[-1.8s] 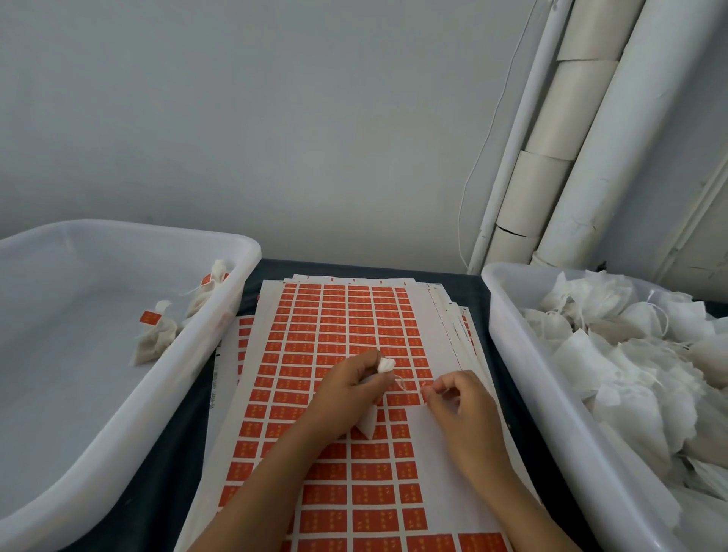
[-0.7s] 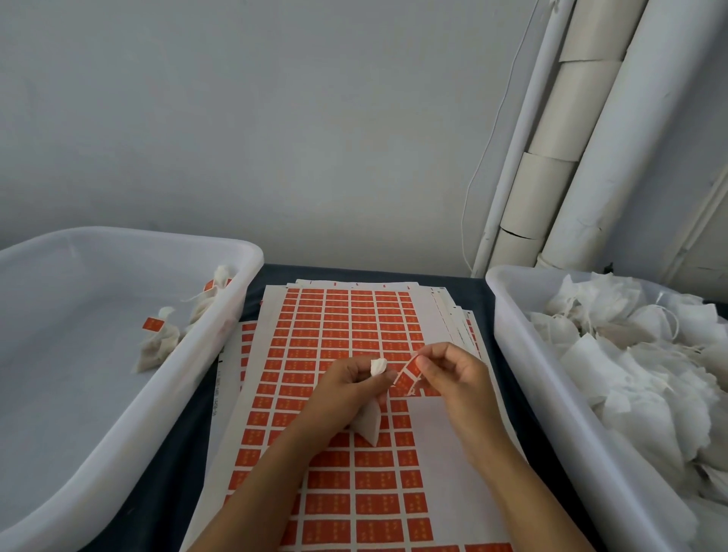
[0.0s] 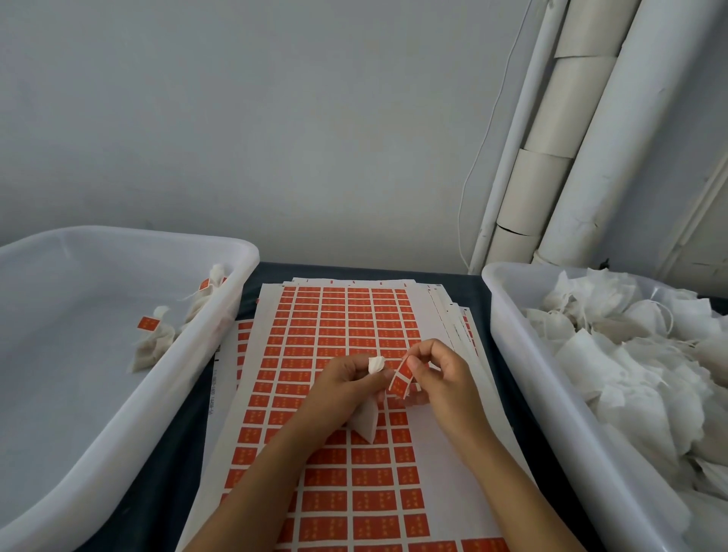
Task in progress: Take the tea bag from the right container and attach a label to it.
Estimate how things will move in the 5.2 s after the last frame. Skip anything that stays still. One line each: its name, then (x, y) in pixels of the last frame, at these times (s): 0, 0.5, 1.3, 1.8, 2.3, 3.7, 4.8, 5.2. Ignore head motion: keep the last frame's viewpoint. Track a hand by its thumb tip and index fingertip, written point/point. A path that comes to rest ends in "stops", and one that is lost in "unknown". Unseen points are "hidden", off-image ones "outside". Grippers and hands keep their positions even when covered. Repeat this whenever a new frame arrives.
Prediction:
orange sticker label: (403, 378) (399, 380) (398, 381) (398, 382) (395, 369) (397, 371) (387, 363) (389, 365)
left hand: (391, 362)/(393, 383) (392, 361)/(390, 386) (382, 364)/(394, 381) (396, 367)/(400, 380) (387, 355)/(388, 370) (388, 348)/(393, 383) (381, 351)/(384, 367) (383, 354)/(387, 366)
right hand: (408, 350)/(405, 352) (405, 354)/(401, 356) (394, 358)/(398, 363) (394, 359)/(397, 363) (406, 354)/(400, 349) (409, 359)/(408, 360) (395, 371)/(397, 363) (393, 372)/(393, 365)

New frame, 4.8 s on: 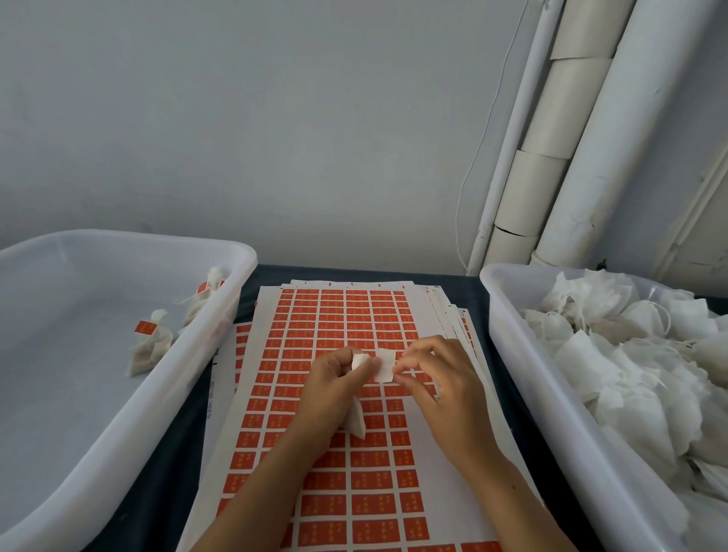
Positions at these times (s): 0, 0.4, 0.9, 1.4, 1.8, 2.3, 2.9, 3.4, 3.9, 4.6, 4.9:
white drawstring tea bag: (355, 410) (359, 411) (360, 410) (362, 410) (362, 410) (364, 413) (364, 415) (365, 416) (365, 421) stops
left hand: (380, 353)/(383, 370) (382, 356)/(386, 369) (381, 355)/(383, 370) (379, 355)/(381, 368) (379, 356)/(383, 370) (385, 360)/(389, 374) (385, 368)/(392, 384) (386, 367)/(394, 382) (395, 365)/(397, 374) (389, 370)/(399, 383) (384, 362)/(393, 379)
right hand: (394, 373)/(396, 365) (391, 374)/(391, 367) (392, 375)/(389, 369) (389, 378)/(391, 354) (392, 372)/(395, 368) (396, 363)/(397, 368) (398, 362)/(399, 369) (400, 362)/(401, 368) (401, 362)/(407, 368) (395, 361)/(388, 386) (386, 370)/(376, 371)

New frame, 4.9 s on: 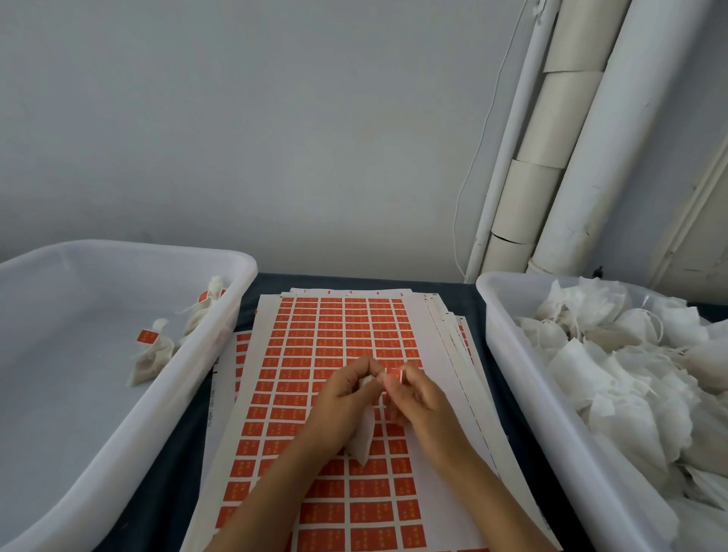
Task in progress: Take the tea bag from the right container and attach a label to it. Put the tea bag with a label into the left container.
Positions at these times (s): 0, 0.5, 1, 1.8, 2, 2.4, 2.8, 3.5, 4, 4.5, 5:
white drawstring tea bag: (363, 430) (354, 415) (241, 258) (195, 309) stops
orange sticker label: (394, 374) (379, 391) hidden hidden hidden hidden hidden hidden hidden hidden hidden
white drawstring tea bag: hidden hidden hidden hidden hidden hidden (557, 304) (443, 300) (399, 370) (377, 345) (385, 391)
left hand: (382, 369)/(391, 387) (359, 435)/(356, 412) (249, 269)/(231, 273) (294, 281)/(292, 263) (370, 307)/(368, 293) (523, 305)/(507, 296) (539, 339)/(521, 325) (434, 273)/(441, 283) (401, 348)/(389, 343) (392, 367)/(412, 357) (400, 361)/(391, 348)
right hand: (384, 378)/(374, 378) (353, 427)/(371, 424) (256, 287)/(251, 273) (351, 285)/(332, 276) (416, 282)/(397, 276) (536, 277)/(523, 277) (556, 317)/(548, 311) (447, 250)/(452, 251) (390, 342)/(400, 345) (374, 354)/(376, 341) (401, 353)/(385, 360)

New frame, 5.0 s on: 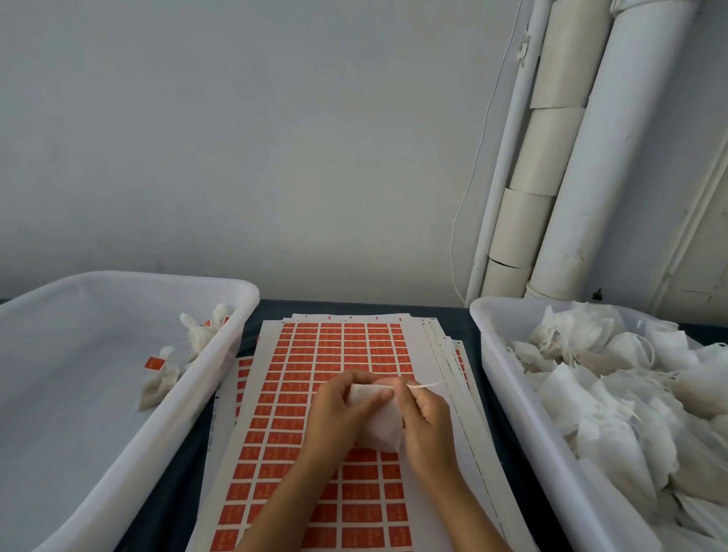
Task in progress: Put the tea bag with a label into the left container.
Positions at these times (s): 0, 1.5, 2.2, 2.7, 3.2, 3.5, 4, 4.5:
white drawstring tea bag: (379, 417) (377, 430) (379, 435) (373, 423) (367, 406) (361, 402) (380, 415) (383, 431)
left hand: (393, 387)/(384, 374) (395, 392)/(393, 390) (394, 400)/(391, 399) (387, 393)/(377, 382) (360, 366)/(390, 370) (361, 371)/(383, 366) (380, 392)/(381, 403) (387, 407)/(386, 393)
right hand: (394, 379)/(378, 386) (384, 398)/(392, 401) (390, 401)/(402, 404) (412, 390)/(422, 399) (397, 397)/(404, 405) (373, 406)/(373, 401) (390, 398)/(389, 398) (383, 401)/(385, 400)

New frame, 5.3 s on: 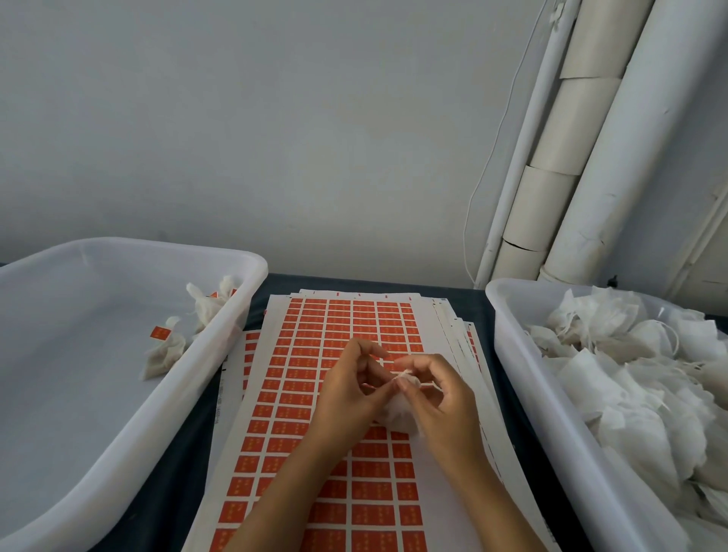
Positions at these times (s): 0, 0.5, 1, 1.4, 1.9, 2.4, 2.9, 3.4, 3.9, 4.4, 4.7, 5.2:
white drawstring tea bag: (397, 407) (384, 413) (384, 414) (391, 389) (388, 385) (384, 396) (372, 402) (367, 399) (369, 402) stops
left hand: (401, 381)/(391, 353) (380, 383)/(388, 364) (383, 379)/(396, 376) (414, 391)/(404, 378) (404, 379)/(403, 390) (407, 378)/(401, 390) (389, 377)/(388, 389) (381, 370)/(381, 386) (384, 372)/(384, 386) stops
right hand: (393, 375)/(395, 364) (388, 382)/(390, 368) (395, 381)/(399, 384) (407, 374)/(409, 376) (398, 393)/(405, 383) (430, 372)/(442, 385) (430, 393)/(433, 390) (421, 393)/(429, 391) (411, 404)/(415, 387) (417, 407)/(419, 390) (413, 410)/(417, 386) (418, 413)/(418, 389)

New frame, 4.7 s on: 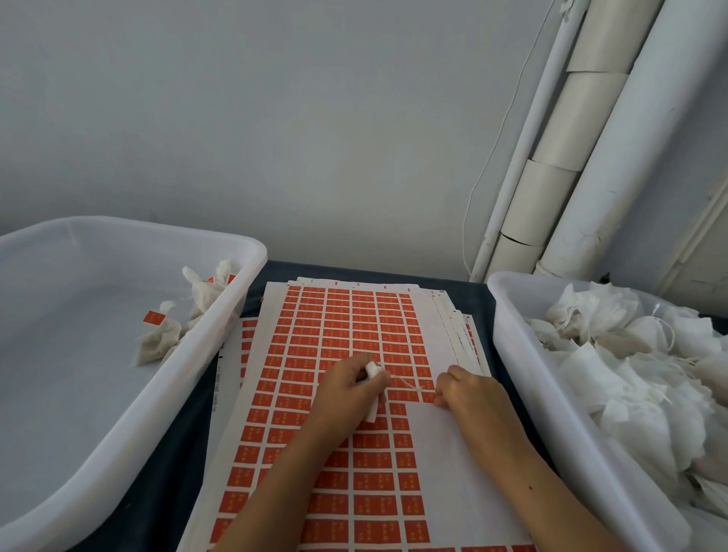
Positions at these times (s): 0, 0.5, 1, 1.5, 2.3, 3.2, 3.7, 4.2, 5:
orange sticker label: (419, 396) (419, 396) (419, 396) (419, 396) (422, 396) (423, 371) (420, 346) (402, 350) (394, 360)
left hand: (389, 364)/(388, 379) (388, 365)/(388, 379) (390, 367)/(389, 380) (392, 367)/(392, 379) (391, 367)/(390, 380) (375, 354)/(381, 366) (394, 364)/(396, 375) (383, 349)/(389, 358) (388, 356)/(397, 362)
right hand: (414, 400)/(418, 377) (419, 404)/(419, 380) (417, 404)/(421, 377) (437, 397)/(434, 396) (434, 382)/(436, 402) (435, 359)/(438, 366) (430, 331)/(430, 328) (414, 347)/(410, 348) (402, 354)/(401, 357)

